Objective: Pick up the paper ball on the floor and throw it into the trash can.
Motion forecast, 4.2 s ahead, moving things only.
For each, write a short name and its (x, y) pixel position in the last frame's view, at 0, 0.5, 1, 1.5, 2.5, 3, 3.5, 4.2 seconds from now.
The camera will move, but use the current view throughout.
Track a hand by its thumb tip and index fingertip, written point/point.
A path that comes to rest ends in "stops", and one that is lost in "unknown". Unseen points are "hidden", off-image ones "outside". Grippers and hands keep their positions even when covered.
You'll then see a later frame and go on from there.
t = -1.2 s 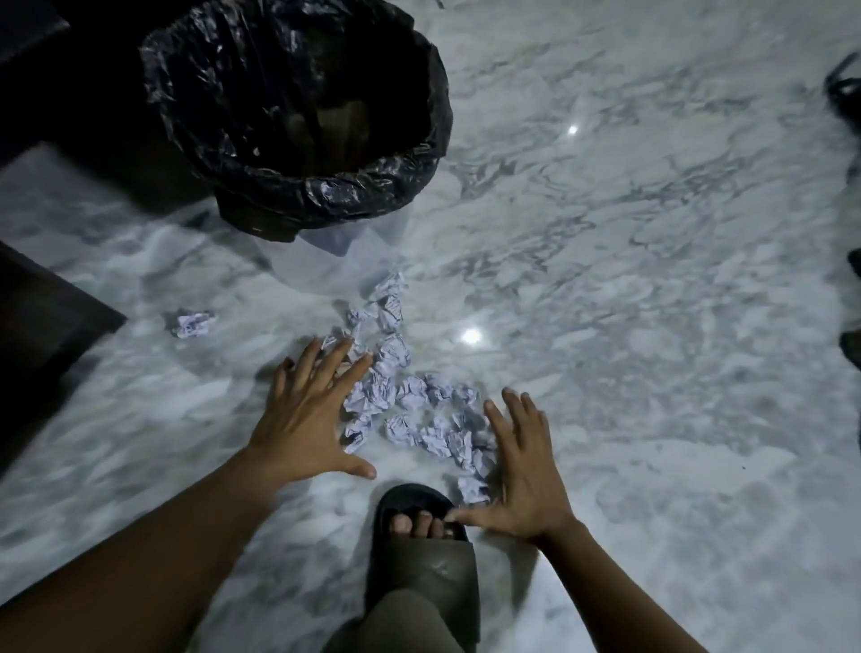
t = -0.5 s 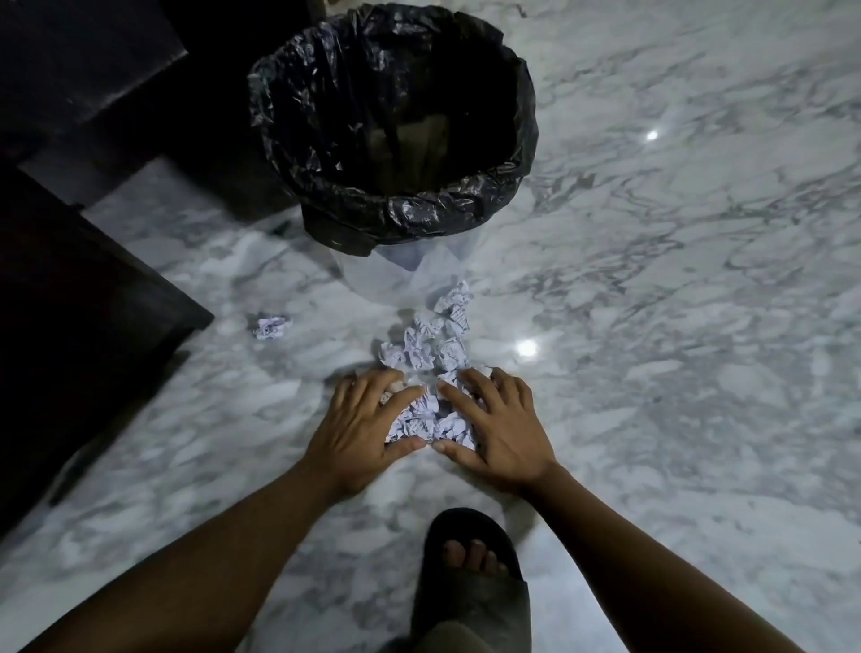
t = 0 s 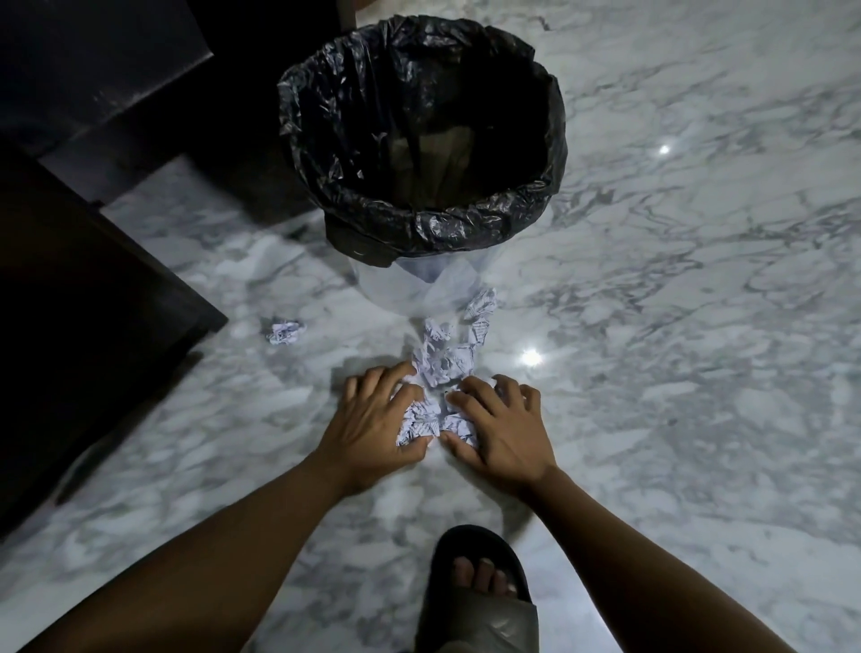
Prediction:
bunch of crumpled paper balls: (412, 416) (401, 419) (415, 417) (385, 134) (417, 202) stops
bunch of crumpled paper balls: (465, 417) (469, 414) (522, 374) (464, 101) (442, 198) stops
crumpled paper ball: (284, 331) (284, 331) (284, 331) (284, 331) (301, 337) hidden hidden hidden
small bunch of crumpled paper balls: (480, 318) (480, 318) (480, 318) (480, 318) (480, 318) (479, 321) (465, 336) (463, 345)
left hand: (425, 440)/(413, 401) (421, 425)/(412, 403) (435, 412)/(421, 396) (421, 80)/(387, 39) (336, 354)/(301, 319) (458, 429)/(442, 318) (451, 369)/(444, 354) (426, 370)/(440, 365)
right hand: (444, 431)/(455, 394) (450, 410)/(456, 387) (508, 357)/(513, 338) outside/(437, 3) (500, 411)/(522, 410) (459, 368)/(485, 295) (456, 354)/(456, 308) (463, 354)/(454, 335)

